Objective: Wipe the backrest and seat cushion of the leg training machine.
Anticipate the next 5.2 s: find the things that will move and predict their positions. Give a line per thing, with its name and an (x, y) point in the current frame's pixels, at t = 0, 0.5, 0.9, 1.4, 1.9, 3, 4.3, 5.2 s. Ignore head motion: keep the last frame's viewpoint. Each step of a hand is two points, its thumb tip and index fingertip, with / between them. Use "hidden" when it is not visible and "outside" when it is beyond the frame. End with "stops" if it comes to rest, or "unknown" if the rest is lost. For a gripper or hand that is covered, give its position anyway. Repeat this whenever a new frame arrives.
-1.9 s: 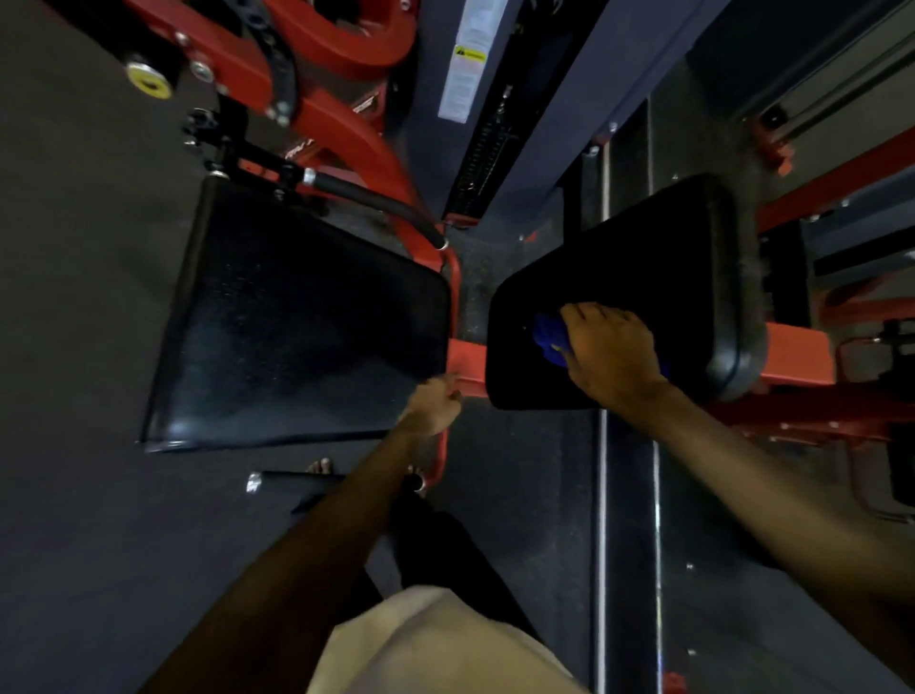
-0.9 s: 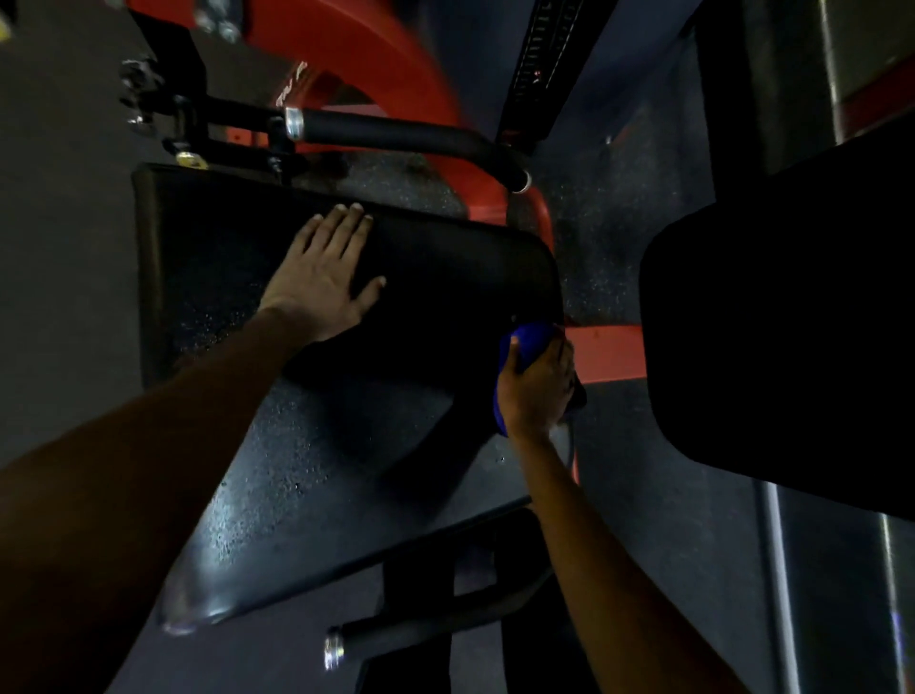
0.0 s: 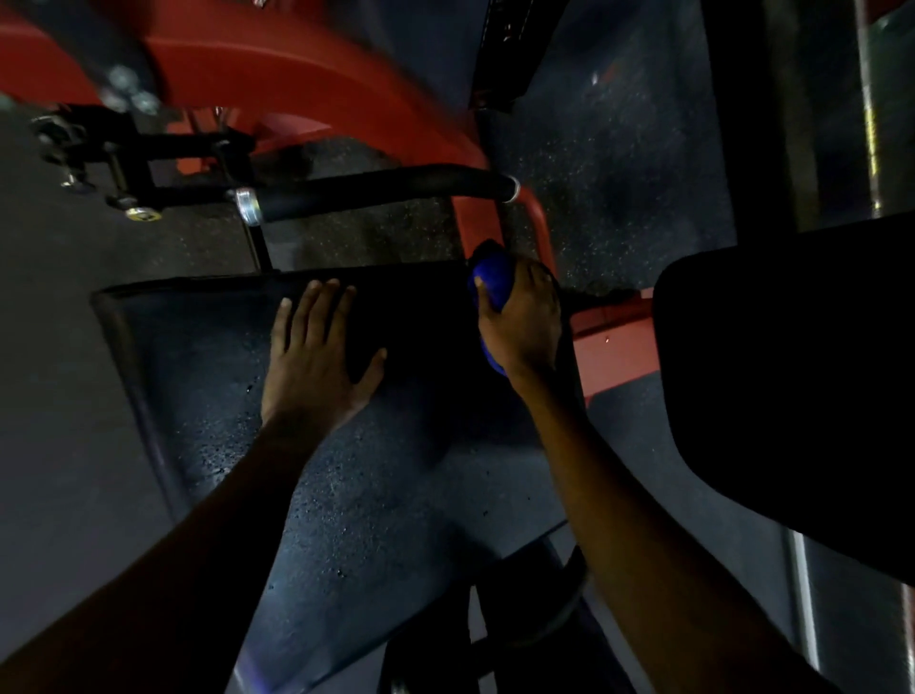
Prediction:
blue cleaning cloth: (493, 293) (511, 284) (520, 321) (540, 399) (558, 415) (552, 525) (458, 285) (446, 271)
left hand: (374, 347)/(336, 289) (387, 324)/(349, 263) (389, 325)/(352, 263) (391, 322)/(353, 261) (392, 323)/(353, 262) (407, 347)/(390, 275) (403, 339)/(373, 262) (328, 329)/(302, 264)
right hand: (486, 286)/(519, 262) (506, 272)/(538, 265) (505, 315)/(546, 309) (530, 396)/(567, 387) (551, 407)/(576, 405) (530, 519)/(560, 519) (442, 292)/(481, 270) (421, 266)/(459, 265)

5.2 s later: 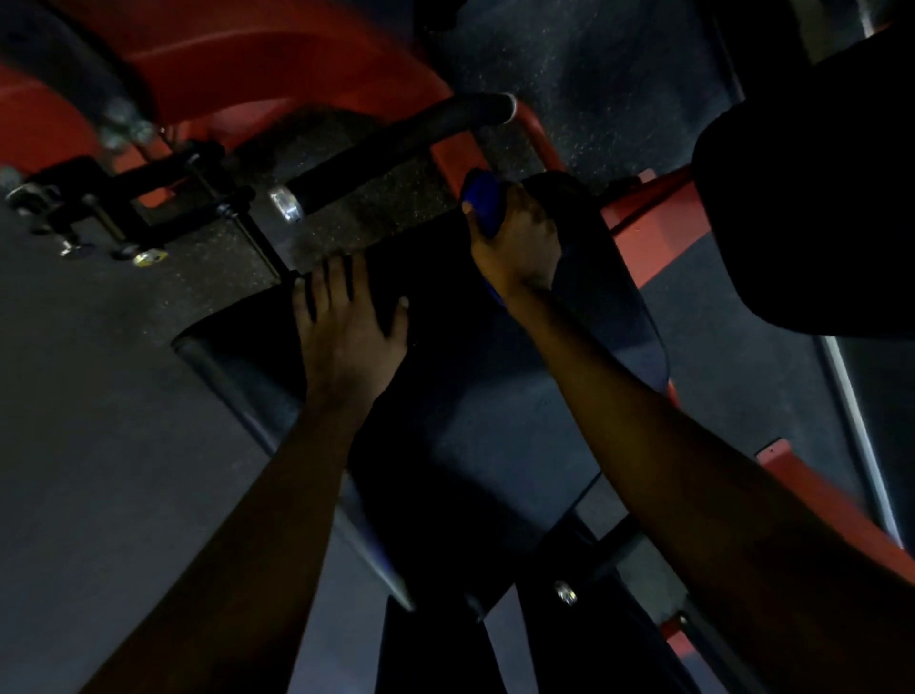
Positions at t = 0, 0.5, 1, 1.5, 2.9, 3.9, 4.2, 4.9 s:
blue cleaning cloth: (485, 212) (577, 293) (617, 368) (642, 374) (567, 431) (526, 535) (566, 487) (543, 570)
left hand: (398, 305)/(351, 250) (393, 311)/(339, 260) (395, 314)/(358, 266) (422, 398)/(398, 353) (427, 398)/(400, 351) (419, 555)/(366, 540) (418, 559)/(366, 542) (411, 569)/(352, 555)
right hand: (460, 215)/(493, 203) (564, 277)/(606, 267) (599, 366)/(634, 349) (625, 371)/(649, 358) (558, 424)/(587, 391) (515, 544)/(526, 490) (549, 485)/(566, 433) (542, 564)/(493, 566)

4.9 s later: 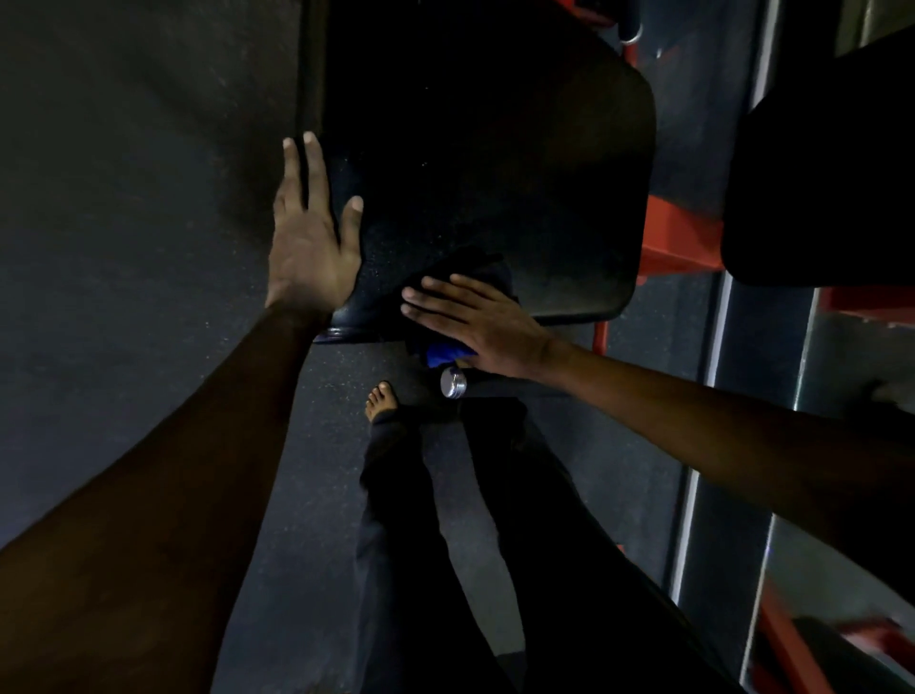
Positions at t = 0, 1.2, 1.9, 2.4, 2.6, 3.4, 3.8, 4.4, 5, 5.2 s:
blue cleaning cloth: (449, 346) (525, 291) (540, 200) (586, 213) (522, 197) (546, 93) (551, 40) (546, 25) (515, 16) outside
left hand: (356, 200)/(307, 145) (306, 245)/(284, 255) (313, 243)/(298, 257) (315, 240)/(291, 245) (317, 238)/(290, 245) (350, 109)/(293, 113) stops
right hand: (446, 351)/(412, 299) (515, 287)/(498, 235) (518, 187)/(540, 144) (581, 179)/(609, 162) (511, 189)/(525, 137) (539, 61)/(555, 25) outside outside outside outside

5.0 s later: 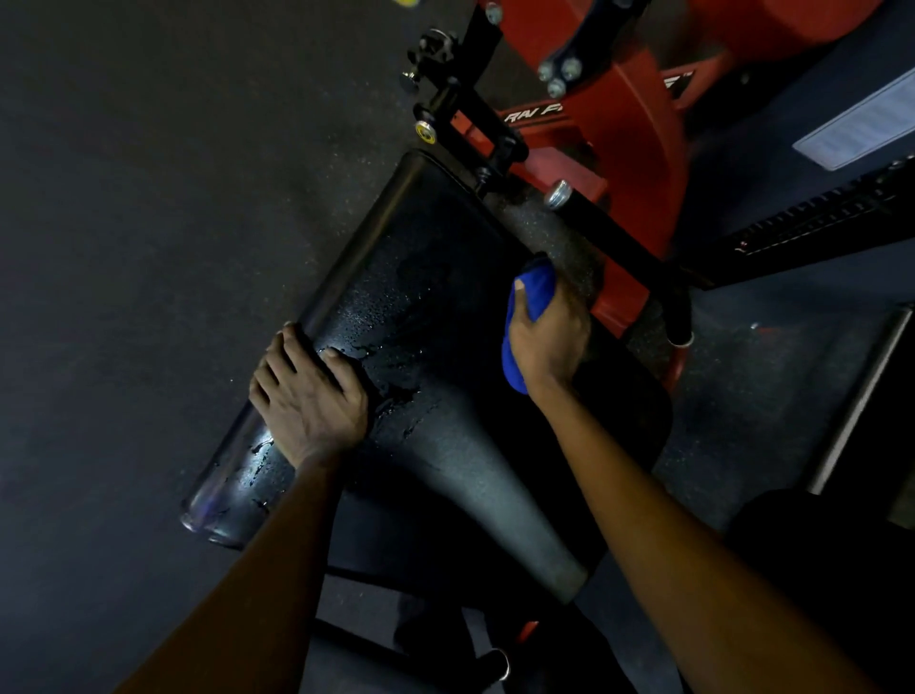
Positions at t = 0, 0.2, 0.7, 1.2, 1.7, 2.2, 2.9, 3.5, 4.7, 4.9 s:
blue cleaning cloth: (528, 315) (462, 253) (429, 388) (327, 499) (226, 532) (211, 509) (301, 416) (428, 337) (394, 309) (397, 246)
left hand: (326, 354)/(289, 335) (325, 353)/(288, 335) (294, 387)/(268, 351) (176, 519)/(190, 484) (128, 567)/(171, 536) (128, 549)/(187, 501) (199, 472)/(222, 469) (229, 435)/(236, 442) (317, 383)/(269, 349) (314, 382)/(267, 350)
right hand: (521, 285)/(547, 278) (449, 228)/(481, 205) (419, 380)/(416, 317) (333, 510)/(301, 452) (241, 534)/(205, 484) (216, 526)/(203, 478) (287, 416)/(282, 362) (399, 320)/(412, 264) (384, 293)/(384, 237) (375, 247)/(393, 198)

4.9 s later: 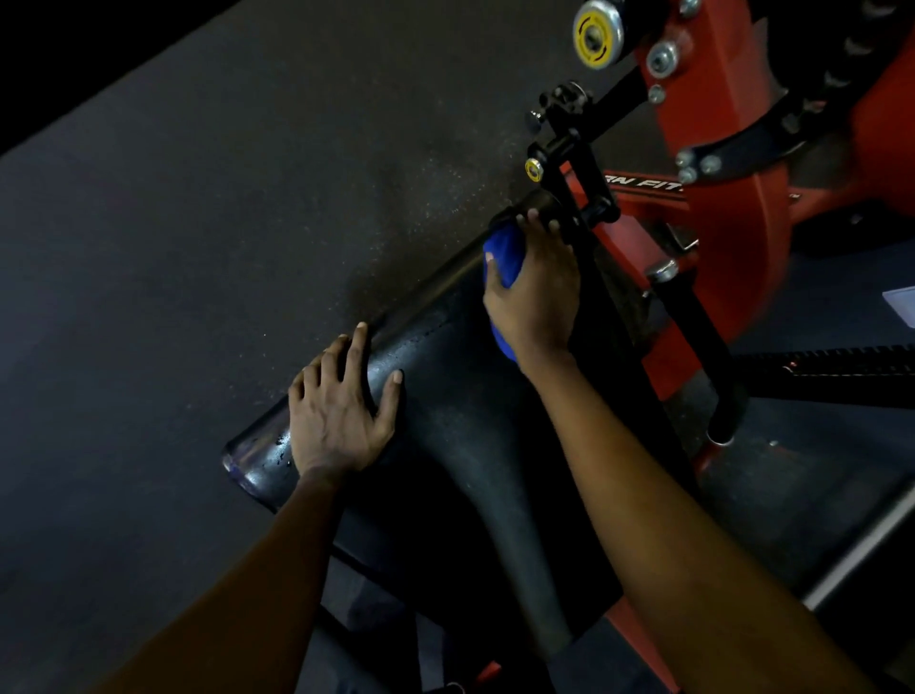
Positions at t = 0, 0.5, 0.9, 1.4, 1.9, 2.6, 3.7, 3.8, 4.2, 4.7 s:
blue cleaning cloth: (505, 272) (534, 256) (561, 277) (440, 325) (269, 458) (300, 404) (473, 269) (484, 265) (499, 263) (466, 305)
left hand: (391, 373)/(355, 329) (387, 372)/(353, 330) (388, 371)/(354, 330) (352, 392)/(318, 357) (175, 525)/(189, 495) (219, 470)/(230, 438) (260, 442)/(272, 398) (264, 440)/(273, 396) (298, 420)/(292, 364) (301, 423)/(293, 371)
right hand: (486, 267)/(516, 228) (523, 228)/(550, 197) (557, 235)/(594, 233) (422, 313)/(446, 274) (261, 476)/(263, 424) (269, 404)/(304, 380) (446, 246)/(487, 235) (459, 246)/(498, 236) (484, 236)/(520, 225) (450, 285)/(491, 263)

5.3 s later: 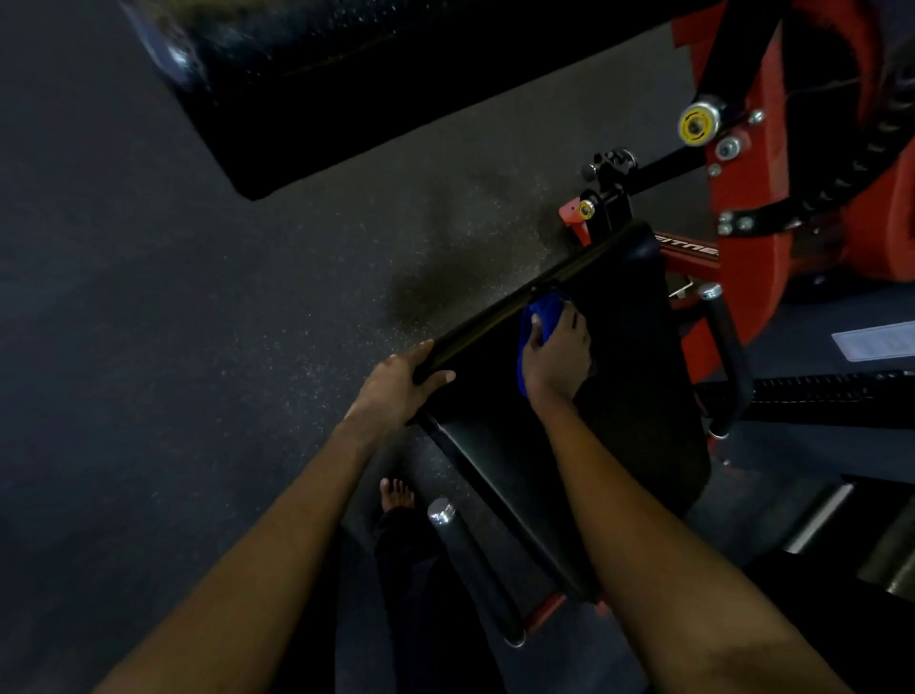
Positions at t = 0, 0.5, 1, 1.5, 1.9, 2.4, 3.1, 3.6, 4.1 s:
blue cleaning cloth: (539, 329) (481, 407) (347, 460) (403, 414) (425, 398) (453, 372) (432, 384) (471, 364) (456, 355)
left hand: (449, 372)/(431, 341) (316, 402)/(306, 385) (261, 422)/(261, 399) (353, 419)/(353, 393) (387, 379)/(389, 360) (401, 404)/(402, 366) (398, 389)/(399, 368) (402, 407)/(395, 367) (395, 391)/(397, 365)
right hand: (538, 322)/(566, 309) (469, 384)/(493, 364) (348, 441)/(373, 417) (400, 403)/(424, 391) (424, 381)/(444, 368) (446, 359)/(463, 350) (424, 370)/(439, 360) (462, 353)/(480, 346) (447, 342)/(458, 340)

